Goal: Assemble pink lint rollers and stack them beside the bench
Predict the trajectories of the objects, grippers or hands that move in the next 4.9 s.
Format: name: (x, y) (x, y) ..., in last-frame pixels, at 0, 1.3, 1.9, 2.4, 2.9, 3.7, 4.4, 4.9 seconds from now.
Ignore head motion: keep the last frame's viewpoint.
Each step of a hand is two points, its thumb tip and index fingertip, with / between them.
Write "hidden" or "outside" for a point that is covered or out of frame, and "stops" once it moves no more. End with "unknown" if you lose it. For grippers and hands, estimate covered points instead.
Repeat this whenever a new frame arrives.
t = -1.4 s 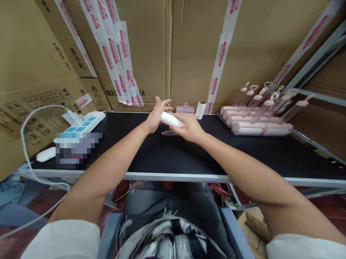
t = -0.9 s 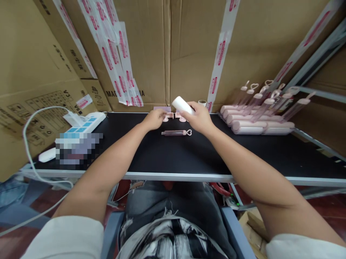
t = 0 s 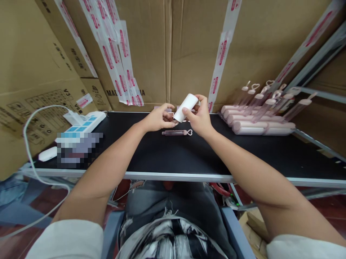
white adhesive roll: (185, 107) (188, 98) (189, 98) (193, 98) (191, 102) (184, 107) (186, 104) (173, 116)
pink roller frame: hidden hidden hidden hidden (165, 115) (178, 96) (176, 98) (165, 117)
round pink end cap: (173, 116) (174, 109) (175, 108) (180, 110) (184, 115) (176, 117) hidden hidden
left hand: (176, 128)/(174, 112) (170, 103)/(173, 109) (173, 101)/(176, 107) (170, 102)/(172, 111) (160, 117)/(158, 114) (171, 100)/(176, 105) (172, 99)/(179, 97) (176, 104)/(172, 97)
right hand: (181, 109)/(192, 99) (181, 105)/(200, 87) (181, 106)/(201, 87) (179, 108)/(201, 82) (182, 112)/(198, 87) (177, 111)/(191, 96) (176, 111)/(193, 90) (171, 126)/(175, 102)

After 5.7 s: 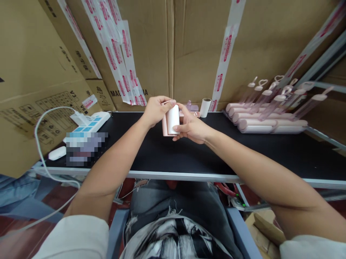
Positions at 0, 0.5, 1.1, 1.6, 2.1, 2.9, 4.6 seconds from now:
white adhesive roll: (173, 119) (170, 120) (178, 109) (158, 103) (169, 104) (156, 111) (167, 106)
pink roller frame: (165, 123) (162, 122) (168, 109) (151, 105) (166, 111) (164, 113) (174, 109)
translucent pink handle with heart loop: (180, 132) (180, 132) (180, 132) (174, 134) (177, 121) (175, 118) (183, 113)
left hand: (178, 101)/(173, 104) (175, 94)/(173, 99) (175, 93)/(180, 97) (155, 89)/(159, 92) (165, 91)/(168, 95) (169, 103)/(165, 100) (163, 107)/(157, 110)
right hand: (172, 130)/(172, 105) (169, 131)/(172, 100) (174, 118)/(181, 96) (180, 137)/(177, 135) (171, 130)/(172, 125) (178, 121)/(171, 117) (184, 117)/(181, 114)

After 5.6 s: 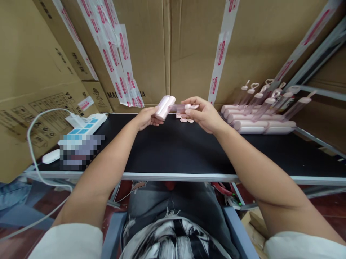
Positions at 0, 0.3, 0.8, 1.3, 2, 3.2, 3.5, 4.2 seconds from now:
white adhesive roll: (163, 108) (181, 126) (284, 144) (286, 137) stops
pink roller frame: (169, 106) (185, 121) (287, 137) (289, 132) stops
translucent pink handle with heart loop: (182, 108) (200, 104) (304, 121) (307, 117) stops
translucent roller cover: (161, 109) (180, 128) (283, 146) (284, 140) stops
translucent pink handle tube: (186, 107) (186, 107) (186, 107) (186, 107) (186, 103) (168, 114) (169, 116) (171, 118)
pink heart-loop handle cap: (193, 116) (193, 116) (193, 116) (193, 116) hidden (180, 109) (180, 112) (180, 116)
left hand: (161, 106)/(163, 113) (169, 111)/(172, 125) (171, 124)/(168, 126) (171, 126)/(168, 127) (169, 122)/(173, 118) (173, 117)/(171, 117) (175, 120)/(173, 120) (175, 122)/(173, 120)
right hand: (182, 114)/(184, 106) (200, 93)/(206, 87) (305, 116)/(309, 110) (310, 99)/(336, 89) (186, 105)/(189, 109) (177, 113)/(184, 115) (177, 113)/(187, 119) (174, 119)/(183, 124)

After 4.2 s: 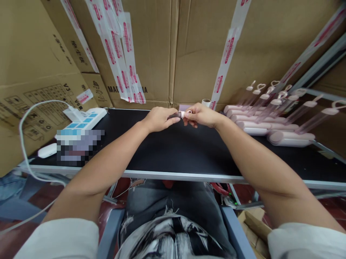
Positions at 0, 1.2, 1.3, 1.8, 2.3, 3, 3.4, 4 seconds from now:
translucent pink handle tube: (176, 115) (164, 109) (165, 111) (168, 124) stops
pink heart-loop handle cap: (185, 114) (157, 124) (156, 127) hidden hidden hidden hidden hidden
round pink end cap: (193, 119) (193, 119) (193, 119) (193, 119) (192, 120) (173, 108) stops
white adhesive roll: (206, 103) (206, 103) (206, 103) (206, 103) (206, 103) (204, 109) (201, 99) (180, 110)
left hand: (178, 120)/(176, 118) (167, 95)/(171, 99) (172, 101)/(174, 105) (168, 128)/(169, 126) (168, 128)/(169, 123) (175, 114)/(172, 107) (176, 111)/(174, 103) (178, 113)/(176, 103)
right hand: (178, 117)/(186, 123) (213, 99)/(211, 95) (212, 102)/(211, 96) (197, 111)/(193, 111) (194, 121)/(190, 120) (203, 103)/(211, 94) (197, 108)/(199, 99) (176, 116)/(177, 108)

